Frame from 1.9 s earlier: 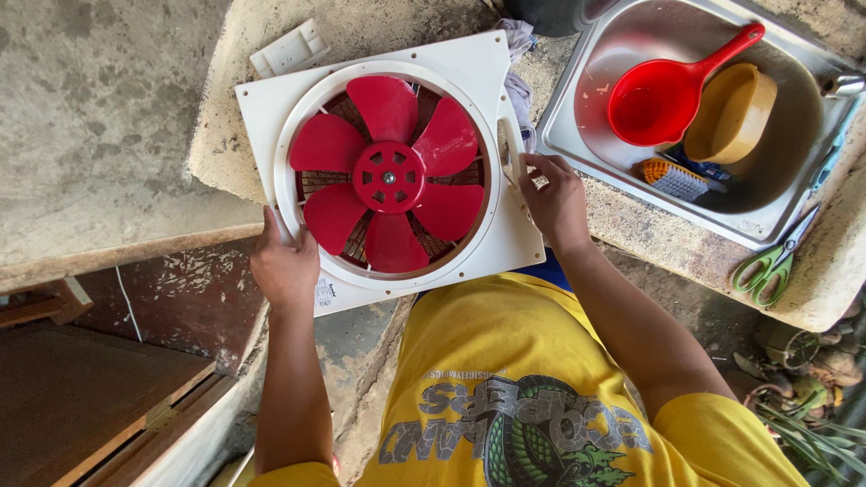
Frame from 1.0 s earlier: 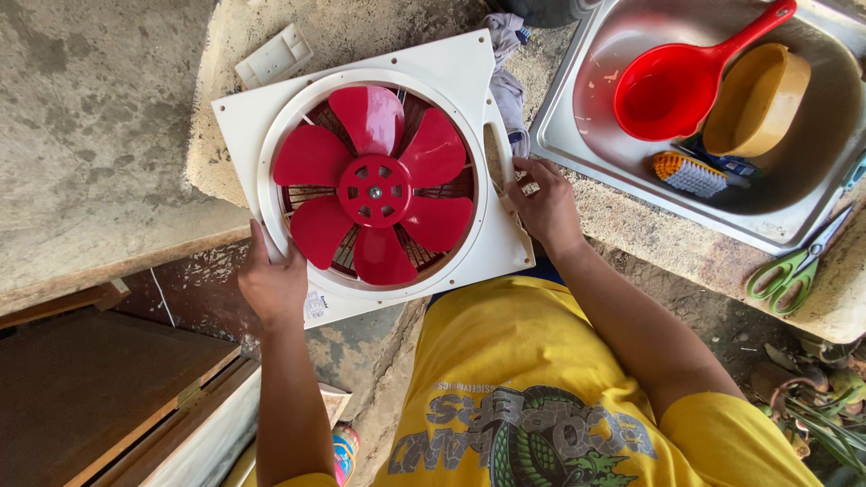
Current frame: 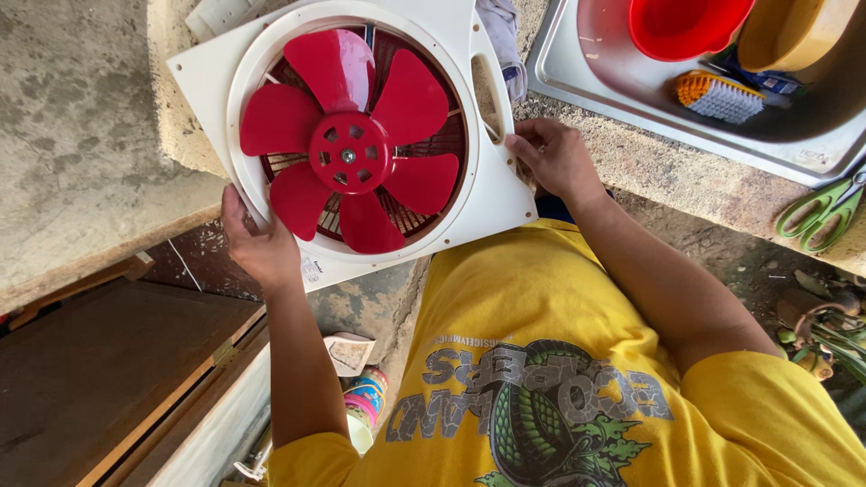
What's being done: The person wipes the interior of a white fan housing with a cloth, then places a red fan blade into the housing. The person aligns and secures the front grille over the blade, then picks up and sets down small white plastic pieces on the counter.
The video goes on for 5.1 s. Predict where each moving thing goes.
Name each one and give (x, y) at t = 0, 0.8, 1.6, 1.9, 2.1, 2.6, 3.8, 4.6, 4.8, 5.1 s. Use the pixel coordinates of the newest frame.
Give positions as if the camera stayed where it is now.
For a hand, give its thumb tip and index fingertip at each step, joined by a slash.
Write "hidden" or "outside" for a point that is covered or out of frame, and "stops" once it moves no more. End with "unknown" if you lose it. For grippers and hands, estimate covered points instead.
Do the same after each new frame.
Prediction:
white box fan with red blades: (352, 143) (371, 131) (348, 110) (360, 118) (346, 122) (347, 126) (353, 126) (358, 128) (358, 131) (366, 133)
left hand: (278, 195)/(231, 188) (295, 190)/(275, 175) (242, 180)/(235, 167) (268, 191)/(255, 166) (254, 194)/(244, 179) (256, 201)/(245, 187) (269, 202)/(248, 189) (277, 174)/(247, 166) (283, 171)/(252, 165) (288, 180)/(263, 172)
right hand: (509, 141)/(517, 133) (523, 137)/(514, 112) (510, 134)/(499, 106) (510, 138)/(499, 112) (509, 148)/(499, 114) (508, 152)/(500, 111) (517, 125)/(504, 111) (521, 138)/(510, 121) (523, 137)/(512, 122) (526, 139)/(519, 125)

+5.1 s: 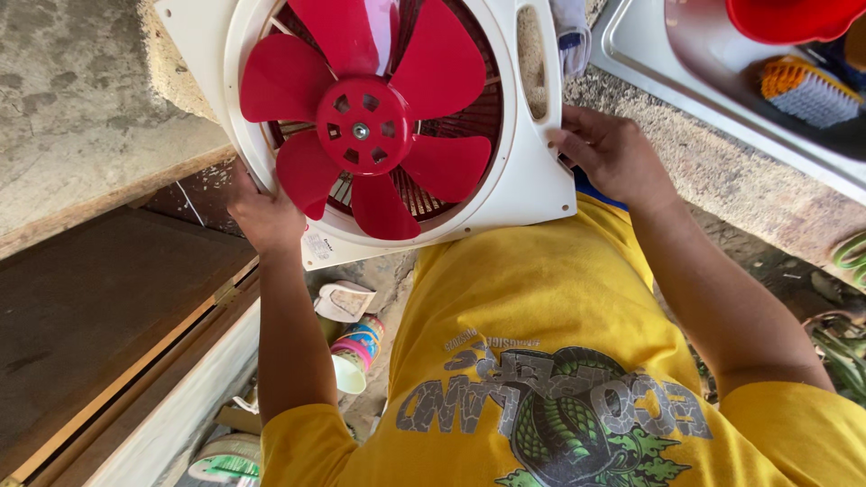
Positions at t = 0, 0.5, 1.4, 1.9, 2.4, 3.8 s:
white box fan with red blades: (372, 115) (379, 111) (401, 97) (410, 80) (417, 48) outside
left hand: (285, 160)/(258, 148) (286, 156)/(259, 135) (288, 129)/(248, 108) (304, 152)/(230, 114) (332, 157)/(256, 141) (309, 185)/(315, 160)
right hand: (553, 138)/(548, 117) (556, 142)/(554, 124) (582, 121)/(578, 97) (612, 73)/(603, 51) (621, 10)/outside outside

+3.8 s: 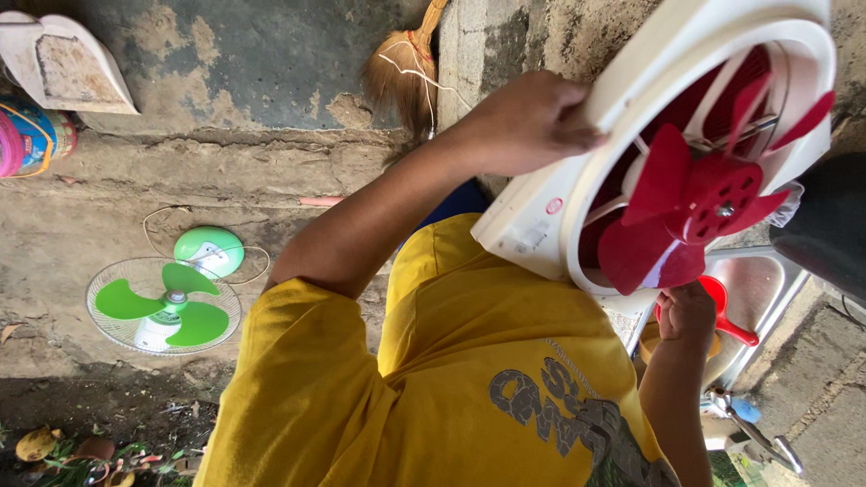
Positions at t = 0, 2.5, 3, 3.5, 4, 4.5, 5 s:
white box fan with red blades: (677, 169) (609, 168) (621, 162) (607, 167) (599, 169) (600, 169) (575, 149)
right hand: (668, 277)/(674, 262) (660, 274)/(666, 260) (661, 272)/(666, 258) (659, 273)/(664, 261) (680, 245)/(669, 240) (672, 245)/(668, 237) (665, 235)/(658, 233)

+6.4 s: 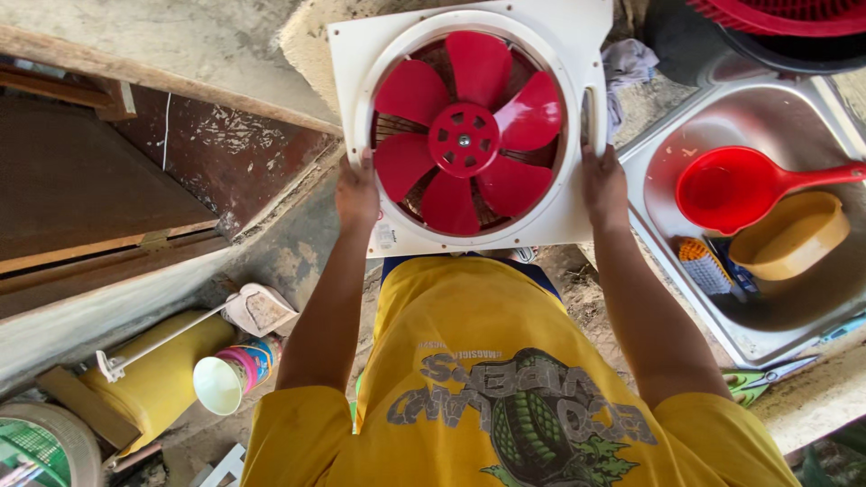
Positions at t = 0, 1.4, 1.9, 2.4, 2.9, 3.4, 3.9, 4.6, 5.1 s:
white box fan with red blades: (467, 133) (484, 139) (475, 133) (476, 139) (476, 141) (482, 142) (476, 138) (481, 137) (487, 130)
left hand: (365, 157)/(354, 159) (357, 147)/(367, 141) (353, 148)/(358, 142) (350, 145)/(359, 143) (352, 147)/(367, 141) (361, 144)/(356, 126) (374, 148)/(351, 121) (381, 165)/(360, 144) (382, 159)/(379, 155)
right hand: (588, 150)/(589, 146) (605, 158)/(604, 154) (600, 166)/(604, 157) (598, 162)/(609, 159) (597, 166)/(606, 157) (601, 171)/(607, 159) (599, 166)/(609, 154) (604, 158)/(611, 146) (608, 146)/(613, 138)

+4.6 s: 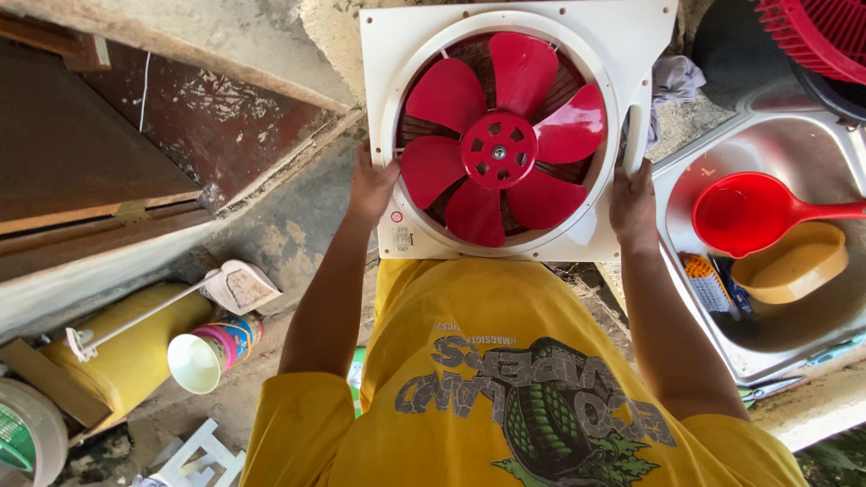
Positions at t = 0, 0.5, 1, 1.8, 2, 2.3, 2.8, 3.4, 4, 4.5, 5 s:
white box fan with red blades: (503, 138) (510, 131) (506, 129) (485, 122) (483, 112) (473, 92) (484, 99) (522, 131) (511, 157) (532, 206) (539, 203)
left hand: (399, 158)/(376, 134) (402, 152)/(396, 147) (397, 150)/(391, 144) (373, 169)/(344, 141) (382, 180)/(338, 142) (394, 183)/(330, 144) (439, 163)/(393, 98) (470, 187)/(431, 125) (358, 262)/(282, 155) (353, 321)/(352, 236) (364, 310)/(368, 214)
right hand: (622, 169)/(629, 157) (627, 157)/(631, 150) (625, 155)/(630, 147) (590, 160)/(591, 141) (566, 151)/(564, 131) (500, 152)/(495, 142) (491, 170)/(488, 175) (707, 84)/outside (706, 92)/(767, 13) (697, 156)/(730, 82) (619, 211)/(627, 134)

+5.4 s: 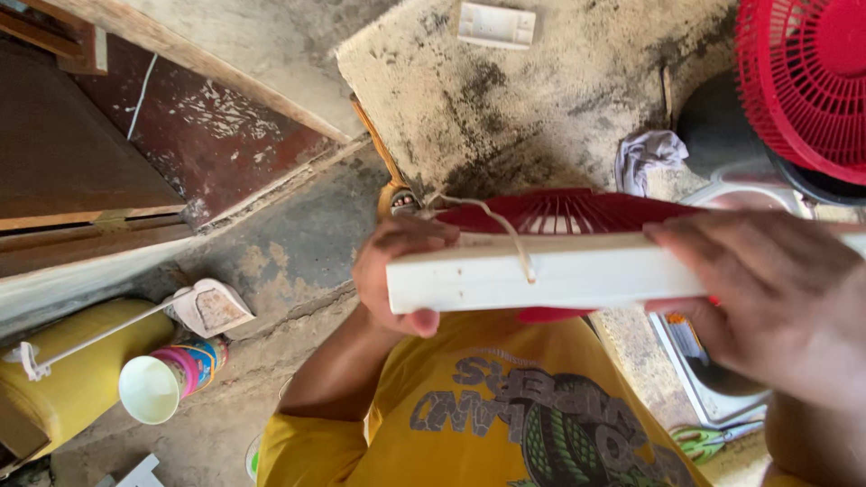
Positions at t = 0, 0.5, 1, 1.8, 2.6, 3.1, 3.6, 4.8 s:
white box fan with red blades: (595, 264) (612, 281) (565, 221) (613, 277) (567, 273) (559, 276) (560, 274) (544, 262)
small white plastic piece: (495, 26) (495, 26) (495, 26) (495, 26) (500, 59) (506, 92) (498, 108) (477, 93)
left hand: (432, 330)/(434, 245) (391, 311)/(397, 230) (349, 207)/(351, 180) (438, 281)/(440, 244) (482, 83)/(488, 58) (478, 94)/(486, 88) (481, 91)/(491, 94) (489, 65)/(494, 17)
right hand: (648, 299)/(667, 223) (633, 282)/(648, 236) (619, 284)/(632, 242) (693, 308)/(702, 248) (618, 347)/(633, 274) (598, 340)/(614, 280) (601, 341)/(620, 273) (575, 326)/(597, 262)

